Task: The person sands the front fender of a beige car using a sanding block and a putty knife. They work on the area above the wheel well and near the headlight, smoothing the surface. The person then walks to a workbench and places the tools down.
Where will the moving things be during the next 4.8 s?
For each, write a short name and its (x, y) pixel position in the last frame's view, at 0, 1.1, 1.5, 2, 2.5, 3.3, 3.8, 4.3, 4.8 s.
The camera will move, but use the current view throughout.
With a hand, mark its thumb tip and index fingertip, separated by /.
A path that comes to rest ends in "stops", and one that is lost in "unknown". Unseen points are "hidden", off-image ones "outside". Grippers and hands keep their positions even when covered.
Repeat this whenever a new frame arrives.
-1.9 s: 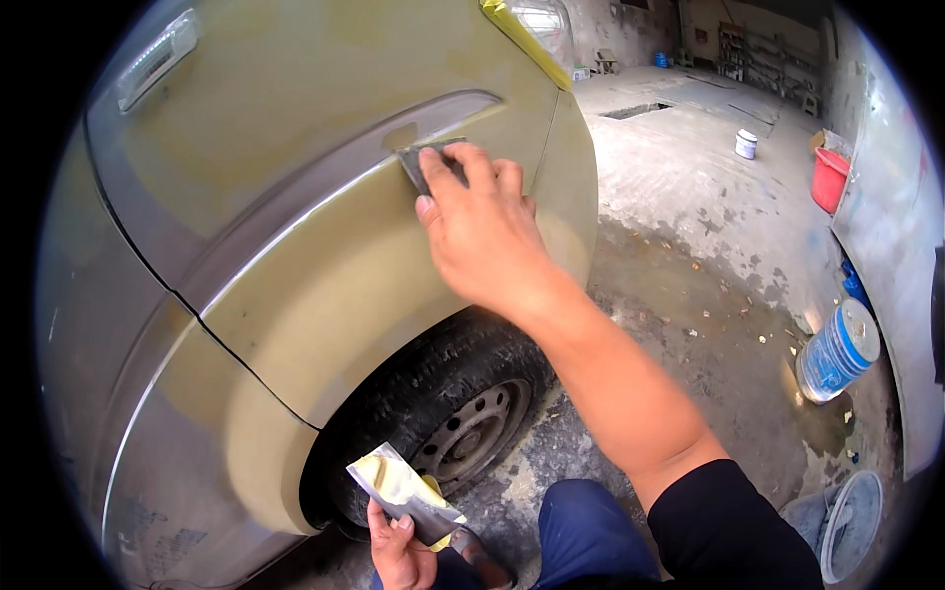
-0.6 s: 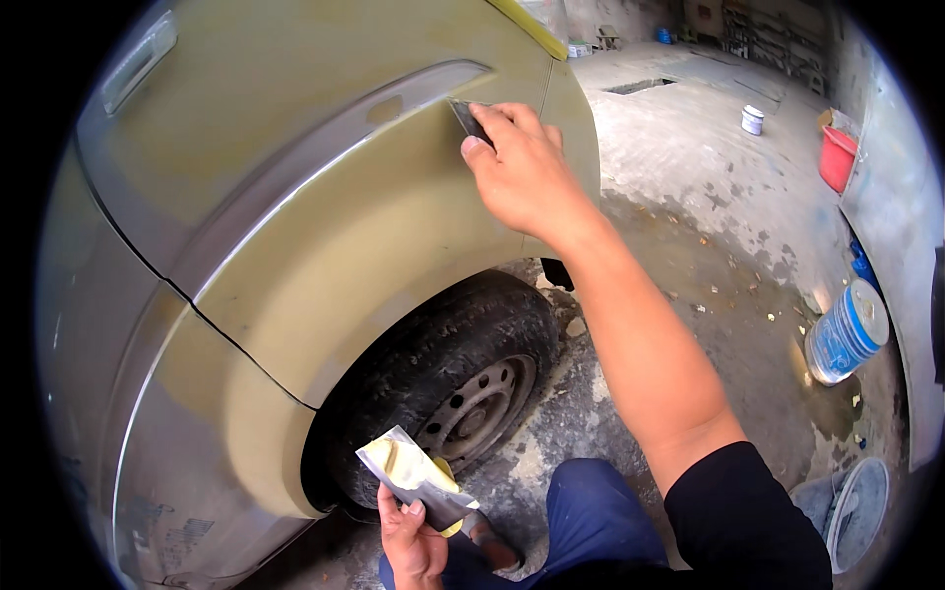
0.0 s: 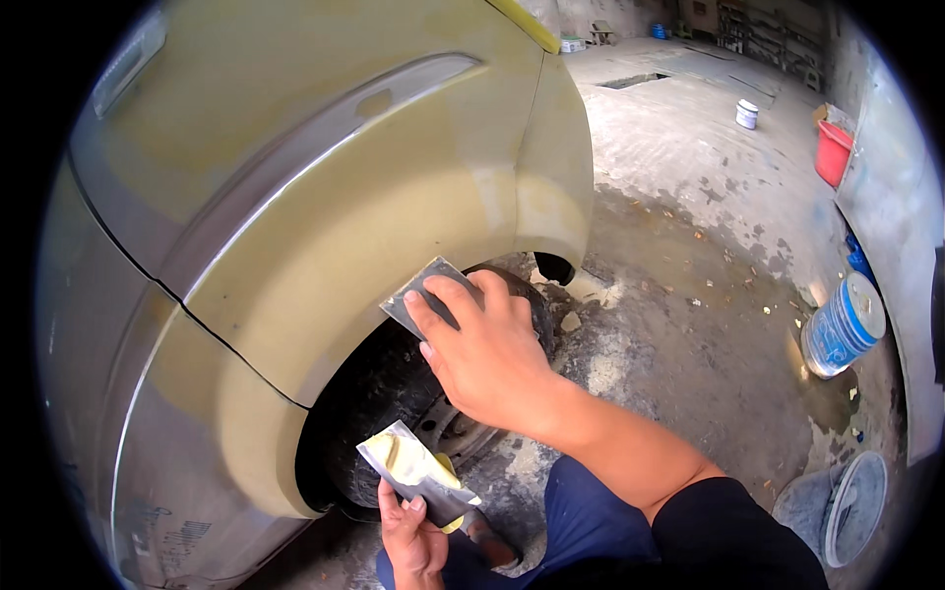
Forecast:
dark metal putty scraper: (430, 299) (492, 165) (492, 288) (489, 388) (575, 228) (468, 98) (476, 147) (477, 192) (488, 235)
metal plate with yellow putty: (418, 475) (412, 481) (411, 458) (443, 434) (464, 434) (521, 440) (510, 442) (507, 441) (492, 435)
left hand: (421, 500)/(393, 463) (417, 507)/(389, 468) (418, 487)/(382, 447) (459, 470)/(416, 424) (466, 469)/(436, 431) (512, 461)/(504, 426) (502, 463)/(493, 426) (501, 463)/(491, 426) (489, 459)/(472, 421)
right hand: (434, 340)/(421, 292) (497, 189)/(494, 161) (496, 327)/(488, 287) (512, 444)/(491, 408) (586, 260)/(574, 222) (477, 136)/(468, 102) (483, 183)/(474, 148) (487, 223)/(481, 190) (494, 267)/(489, 230)

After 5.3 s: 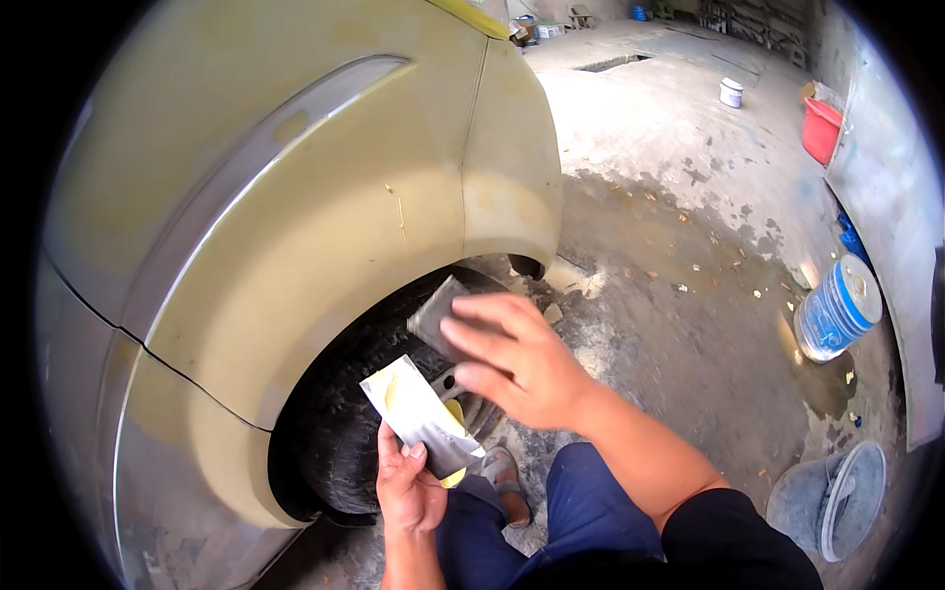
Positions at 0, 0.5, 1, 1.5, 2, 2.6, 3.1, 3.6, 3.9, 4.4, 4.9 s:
dark metal putty scraper: (443, 317) (460, 250) (395, 110) (413, 214) (436, 335) (465, 93) (429, 78) (439, 76) (463, 82) (429, 128) (351, 173)
metal plate with yellow putty: (421, 417) (395, 427) (404, 439) (411, 433) (411, 424) (412, 442) (419, 448) (421, 448) (422, 450) (424, 450) (436, 450)
left hand: (423, 446)/(397, 404) (399, 459)/(373, 412) (407, 464)/(382, 424) (412, 458)/(387, 421) (412, 452)/(387, 411) (414, 469)/(388, 426) (421, 472)/(398, 431) (422, 473)/(399, 432) (423, 474)/(400, 433) (425, 477)/(402, 435) (436, 476)/(414, 433)
right hand: (465, 374)/(450, 330) (490, 299)/(470, 248) (401, 145)/(400, 106) (422, 255)/(414, 212) (458, 392)/(439, 346) (485, 123)/(470, 92) (455, 98)/(439, 76) (456, 101)/(442, 74) (459, 104)/(468, 57) (426, 176)/(438, 82) (365, 217)/(367, 113)

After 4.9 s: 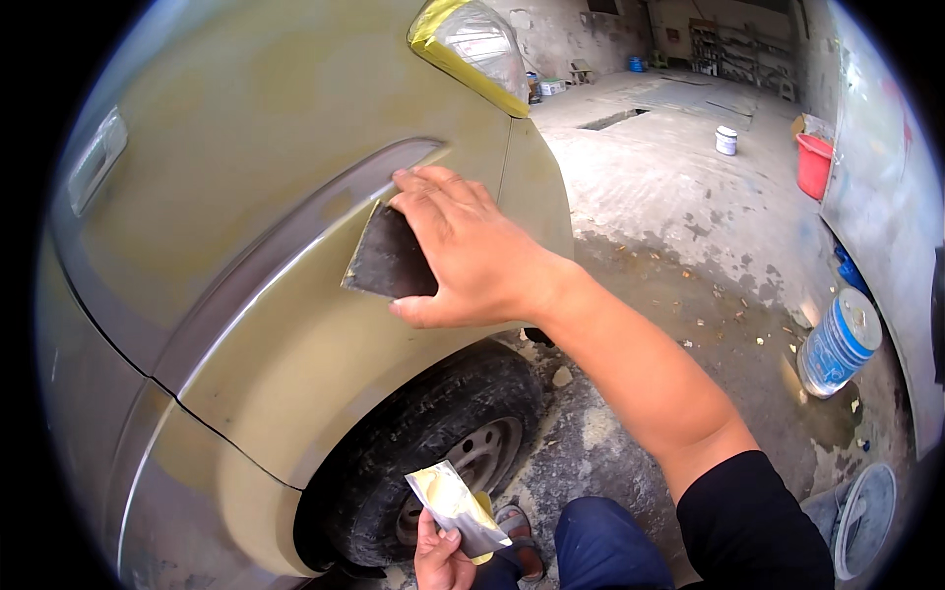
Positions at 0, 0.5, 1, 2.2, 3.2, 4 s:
dark metal putty scraper: (390, 257) (508, 204) (419, 194) (478, 169) (549, 427) (531, 205)
metal plate with yellow putty: (458, 510) (453, 510) (453, 513) (454, 513) (452, 465) (459, 505)
left hand: (459, 534)/(436, 495) (454, 535)/(428, 495) (455, 538)/(429, 498) (455, 538)/(430, 499) (462, 504)/(424, 469) (465, 528)/(434, 498)
right hand: (403, 299)/(404, 197) (495, 221)/(511, 175) (413, 230)/(421, 193) (484, 194)/(490, 169) (554, 473)/(543, 439) (538, 235)/(532, 204)

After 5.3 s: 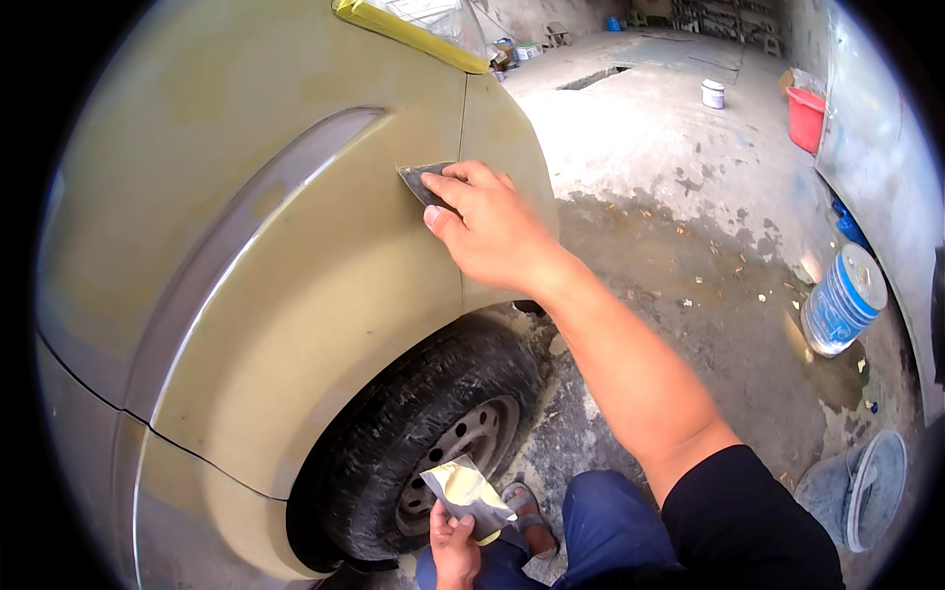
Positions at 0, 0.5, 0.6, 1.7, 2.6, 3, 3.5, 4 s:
dark metal putty scraper: (427, 186) (429, 249) (428, 260) (506, 469) (403, 181) (410, 276) (442, 409) (474, 174)
metal plate with yellow putty: (468, 499) (470, 496) (468, 497) (443, 476) (442, 488) (444, 487) (436, 484) (423, 493)
left hand: (472, 518)/(447, 490) (473, 519)/(448, 490) (472, 520)/(447, 490) (444, 502)/(417, 462) (444, 512)/(419, 477) (447, 511)/(422, 477) (442, 510)/(415, 470) (428, 520)/(398, 478)
right hand: (437, 212)/(434, 181) (437, 275)/(435, 244) (439, 287)/(436, 255) (533, 506)/(504, 487) (414, 214)/(413, 176) (423, 313)/(416, 272) (471, 467)/(446, 424) (481, 208)/(479, 162)

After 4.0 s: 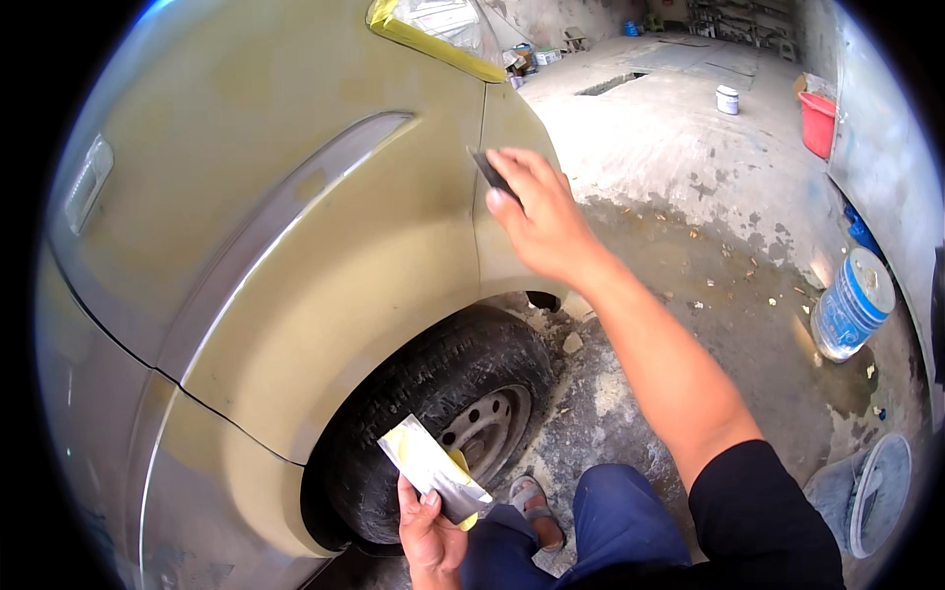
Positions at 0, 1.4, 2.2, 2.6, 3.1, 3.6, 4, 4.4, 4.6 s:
dark metal putty scraper: (490, 173) (494, 174) (477, 230) (474, 309) (534, 440) (559, 465) (571, 451) (553, 453) (570, 397)
metal plate with yellow putty: (434, 469) (438, 477) (438, 477) (444, 468) (465, 448) (460, 447) (509, 467) (529, 497) (510, 478)
left hand: (438, 494)/(411, 455) (441, 499)/(418, 464) (441, 498)/(417, 464) (448, 491)/(425, 457) (467, 473)/(438, 438) (485, 489)/(442, 450) (521, 496)/(522, 464) (504, 511)/(501, 475) (496, 501)/(480, 463)
right hand: (496, 203)/(495, 162) (493, 204)/(494, 172) (491, 261)/(483, 226) (488, 337)/(477, 304) (556, 469)/(535, 450) (578, 465)/(560, 440) (588, 441)/(571, 407) (611, 464)/(566, 472) (613, 428)/(579, 417)

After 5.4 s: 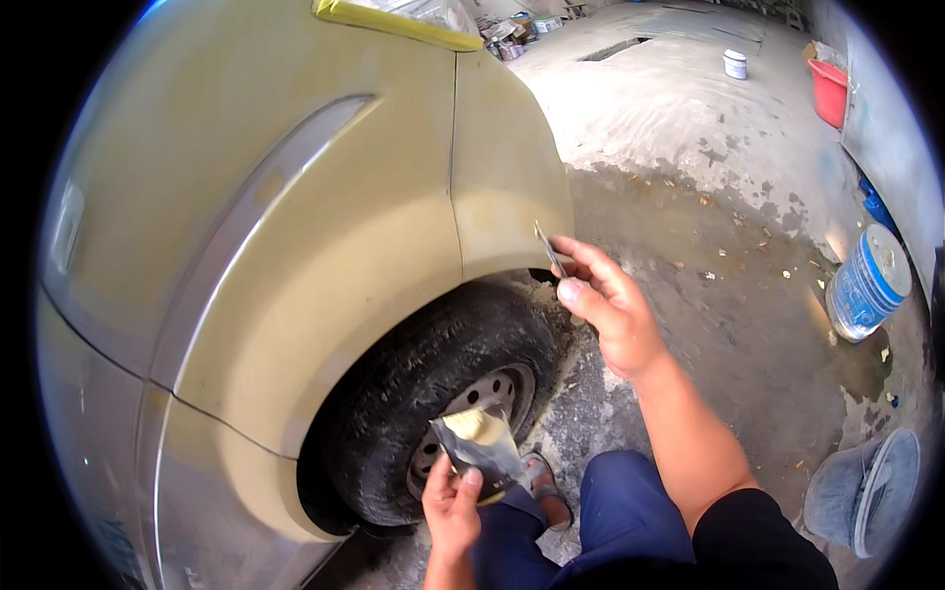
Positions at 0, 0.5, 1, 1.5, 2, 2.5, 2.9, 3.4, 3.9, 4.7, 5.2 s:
dark metal putty scraper: (552, 255) (435, 99) (428, 79) (433, 80) (427, 89) (425, 132) (424, 167) (449, 201) (554, 281) (426, 108) (426, 212)
metal plate with yellow putty: (478, 450) (473, 516) (450, 542) (455, 545) (452, 553) (454, 549) (452, 546) (413, 479) (414, 390) (414, 545) (396, 518)
left hand: (474, 472)/(457, 441) (455, 532)/(452, 498) (426, 558)/(432, 523) (430, 559)/(439, 524) (430, 563)/(440, 530) (428, 561)/(439, 527) (426, 558)/(436, 525) (390, 492)/(396, 453) (391, 409)/(394, 380) (396, 562)/(399, 530) (379, 531)/(375, 494)
right hand: (563, 287)/(550, 248) (432, 129)/(448, 90) (418, 105)/(437, 75) (428, 106)/(442, 75) (422, 113)/(440, 83) (416, 162)/(432, 124) (416, 202)/(430, 156) (437, 247)/(449, 191) (573, 324)/(558, 273) (420, 146)/(422, 103) (422, 264)/(419, 210)

